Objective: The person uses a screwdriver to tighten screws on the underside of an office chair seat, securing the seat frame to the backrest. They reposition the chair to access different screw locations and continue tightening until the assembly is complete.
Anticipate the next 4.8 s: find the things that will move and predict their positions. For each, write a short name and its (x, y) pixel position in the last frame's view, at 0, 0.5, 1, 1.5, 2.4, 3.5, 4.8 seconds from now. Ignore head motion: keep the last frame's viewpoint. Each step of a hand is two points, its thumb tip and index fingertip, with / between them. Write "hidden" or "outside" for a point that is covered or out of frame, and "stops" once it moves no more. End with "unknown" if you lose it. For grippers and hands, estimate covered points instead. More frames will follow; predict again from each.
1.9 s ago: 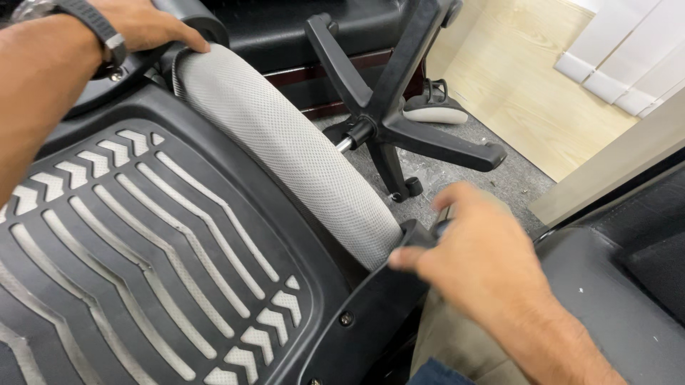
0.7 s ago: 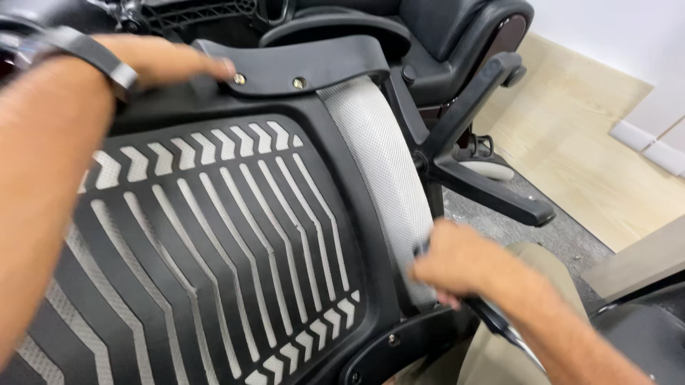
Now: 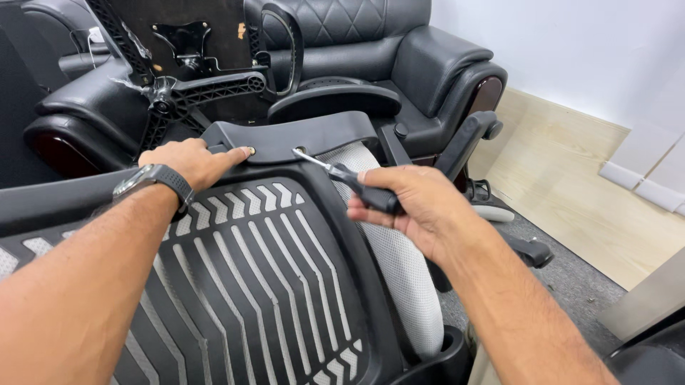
black-handled screwdriver: (351, 181) (307, 164) (301, 158) (294, 155) (264, 129) (292, 173) (299, 149)
right hand: (367, 172)/(361, 183) (315, 177)/(319, 163) (309, 180)/(307, 151) (303, 170)/(298, 145) (273, 121)/(281, 115) (283, 167)/(296, 182) (301, 148)/(312, 153)

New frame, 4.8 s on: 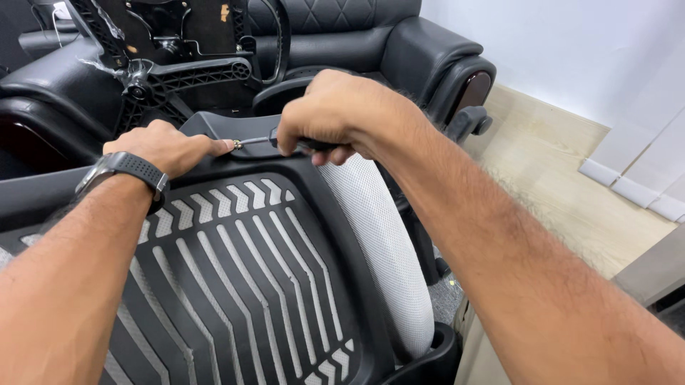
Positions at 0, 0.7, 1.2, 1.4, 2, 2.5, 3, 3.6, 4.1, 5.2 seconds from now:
black-handled screwdriver: (293, 142) (267, 133) (291, 163) (275, 142) (254, 135) (288, 138) (267, 128) (267, 134) (284, 139) (270, 136)
left hand: (234, 148)/(176, 150) (229, 146)/(175, 153) (232, 144)/(178, 155) (232, 143)/(178, 155) (236, 150)/(180, 153) (234, 149)/(182, 152) (235, 149)/(178, 149) (235, 148)/(179, 153) (230, 133)/(191, 135) (273, 128)/(247, 136)
right hand: (296, 141)/(307, 146) (276, 111)/(288, 125) (275, 163)/(285, 168) (308, 139)/(309, 151) (280, 134)/(279, 102) (281, 138)/(291, 146) (282, 141)/(286, 123) (285, 138)/(292, 132) (282, 128)/(285, 142) (301, 136)/(309, 139)

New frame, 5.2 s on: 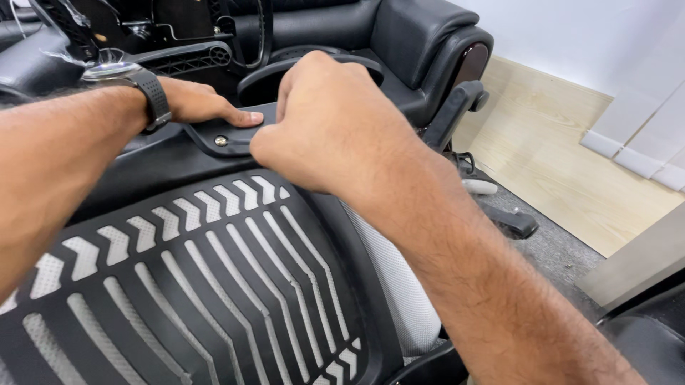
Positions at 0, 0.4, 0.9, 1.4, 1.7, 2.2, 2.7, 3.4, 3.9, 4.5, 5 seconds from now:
black-handled screwdriver: (248, 138) (241, 137) (259, 136) (275, 135) (269, 131) (257, 125) (245, 119) (255, 143) (311, 188) (334, 143) (309, 125)
left hand: (257, 121)/(230, 130) (259, 120)/(231, 122) (248, 121)/(240, 112) (257, 123)/(226, 120) (229, 124)/(234, 118) (233, 117)/(233, 117) (233, 112)/(227, 115) (239, 100)/(218, 118) (242, 99)/(217, 119) (259, 132)/(218, 118) (271, 137)/(226, 121)
right hand: (284, 136)/(294, 138) (270, 131)/(282, 125) (237, 111)/(248, 73) (280, 125)/(292, 142) (249, 129)/(265, 136) (260, 140)/(271, 122) (240, 97)/(255, 99) (270, 144)/(281, 132) (294, 181)/(299, 200) (360, 157)/(351, 134) (344, 124)/(341, 109)

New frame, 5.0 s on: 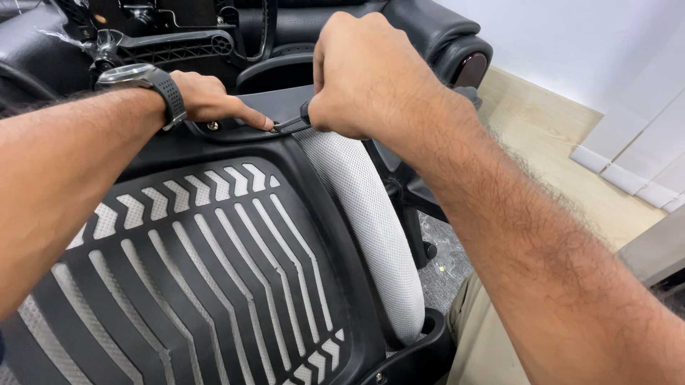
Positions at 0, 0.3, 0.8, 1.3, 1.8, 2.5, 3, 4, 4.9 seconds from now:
black-handled screwdriver: (306, 113) (311, 125) (298, 122) (293, 128) (327, 143) (311, 122) (318, 129) (327, 137) (287, 132)
left hand: (268, 128)/(224, 110) (268, 127)/(226, 111) (271, 127)/(241, 90) (269, 132)/(256, 86) (264, 145)/(259, 98) (266, 145)/(258, 95) (266, 143)/(258, 92) (266, 145)/(258, 92) (265, 146)/(260, 99)
right hand: (340, 114)/(338, 100) (342, 131)/(350, 113) (331, 128)/(332, 103) (317, 115)/(313, 92) (328, 144)/(335, 157) (337, 111)/(323, 104) (333, 144)/(341, 130) (332, 145)/(337, 147) (295, 138)/(325, 116)

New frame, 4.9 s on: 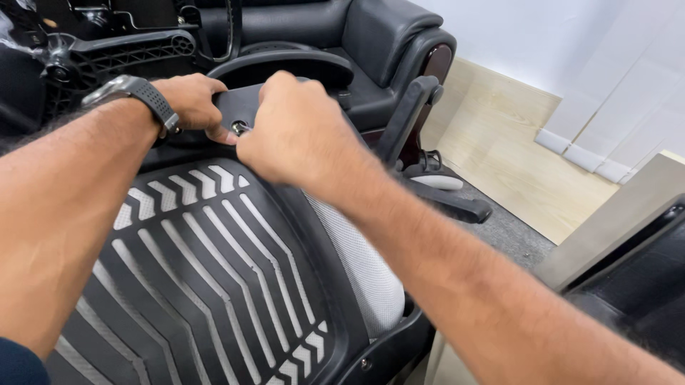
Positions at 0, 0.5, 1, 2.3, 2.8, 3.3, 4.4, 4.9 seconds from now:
black-handled screwdriver: (244, 130) (282, 148) (219, 121) (213, 117) (199, 116) (184, 114) (209, 132) (201, 137)
left hand: (231, 147)/(223, 99) (226, 143)/(218, 92) (156, 144)/(118, 136) (169, 131)/(109, 132) (163, 128)/(113, 127) (165, 132)/(103, 135) (170, 135)/(114, 142) (169, 134)/(118, 141)
right hand: (252, 136)/(283, 112) (288, 153)/(293, 155) (238, 125)/(250, 126) (231, 121)/(223, 102) (151, 132)/(194, 110) (212, 103)/(207, 87) (213, 123)/(219, 141) (205, 124)/(212, 140)

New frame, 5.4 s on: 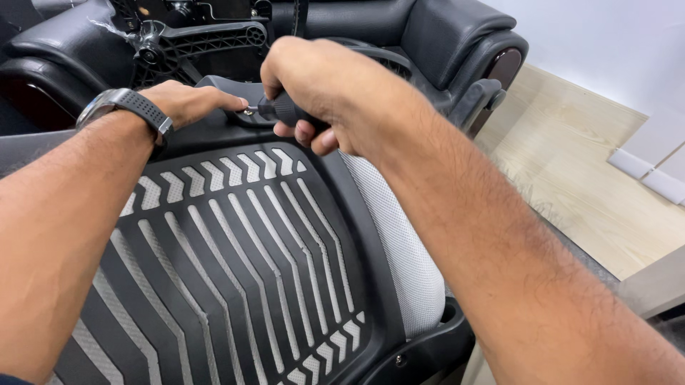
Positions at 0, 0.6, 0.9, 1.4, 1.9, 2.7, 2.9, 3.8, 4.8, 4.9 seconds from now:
black-handled screwdriver: (285, 110) (293, 101) (276, 110) (280, 102) (279, 108) (269, 108) (285, 101) (281, 101) (297, 110) (283, 108)
left hand: (244, 106)/(198, 108) (243, 108)/(197, 111) (242, 109)/(195, 111) (244, 125)/(188, 116) (244, 114)/(193, 116) stops
right hand: (281, 87)/(282, 95) (277, 92)/(289, 99) (303, 123)/(299, 102) (276, 84)/(279, 99) (304, 113)/(313, 116) (299, 118)/(314, 103) (314, 111)/(314, 95) (297, 91)/(307, 99) (296, 93)/(293, 108) (304, 100)/(302, 107)

